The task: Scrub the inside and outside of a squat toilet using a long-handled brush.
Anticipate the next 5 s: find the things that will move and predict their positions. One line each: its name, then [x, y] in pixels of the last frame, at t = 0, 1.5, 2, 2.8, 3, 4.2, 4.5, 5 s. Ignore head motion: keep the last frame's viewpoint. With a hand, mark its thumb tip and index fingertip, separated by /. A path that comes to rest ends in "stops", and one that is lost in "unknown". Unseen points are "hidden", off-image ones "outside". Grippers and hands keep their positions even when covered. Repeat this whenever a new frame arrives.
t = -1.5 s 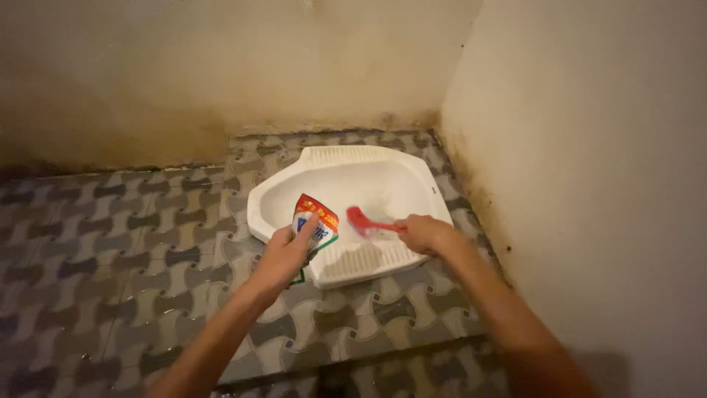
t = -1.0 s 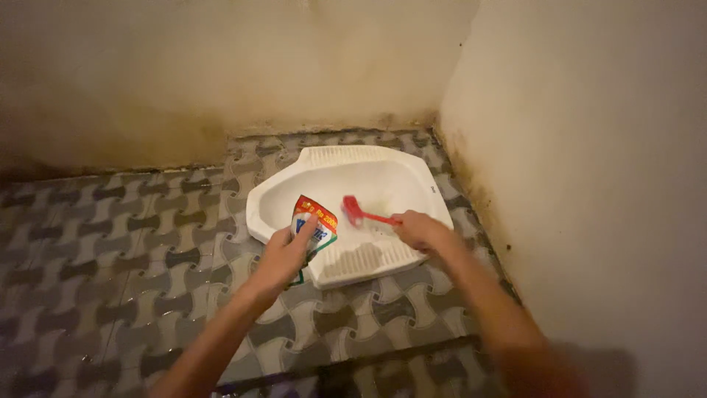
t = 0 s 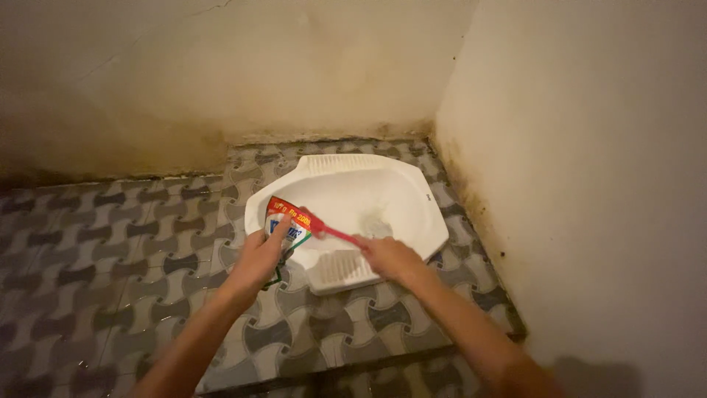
red long-handled brush: [338, 234] [352, 207] [362, 200] [366, 203] [355, 198] [367, 197] [397, 196] [403, 193]
red, white and green cleaner pouch: [284, 231] [270, 232] [273, 238] [300, 236] [299, 234] [305, 233] [307, 234] [312, 228]
left hand: [287, 219]/[292, 247] [271, 219]/[273, 247] [274, 228]/[273, 258] [303, 224]/[302, 252] [300, 223]/[303, 249] [308, 224]/[309, 248] [307, 224]/[309, 247] [315, 220]/[315, 245]
right hand: [364, 251]/[353, 239] [383, 236]/[367, 221] [399, 235]/[376, 214] [402, 235]/[381, 211] [402, 229]/[376, 207] [407, 226]/[385, 206] [427, 223]/[408, 205] [429, 222]/[409, 202]

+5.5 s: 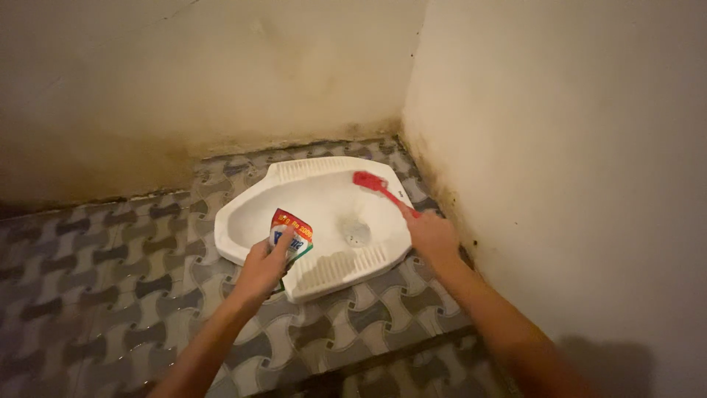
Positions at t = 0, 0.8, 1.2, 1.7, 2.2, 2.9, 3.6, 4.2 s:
red long-handled brush: [391, 197] [337, 206] [354, 215] [389, 205] [360, 219] [361, 222] [348, 245] [395, 207]
right hand: [408, 222]/[404, 209] [370, 229]/[359, 218] [384, 234]/[370, 221] [415, 221]/[395, 208] [391, 240]/[372, 224] [379, 237]/[379, 231] [374, 249]/[367, 242] [410, 221]/[407, 216]

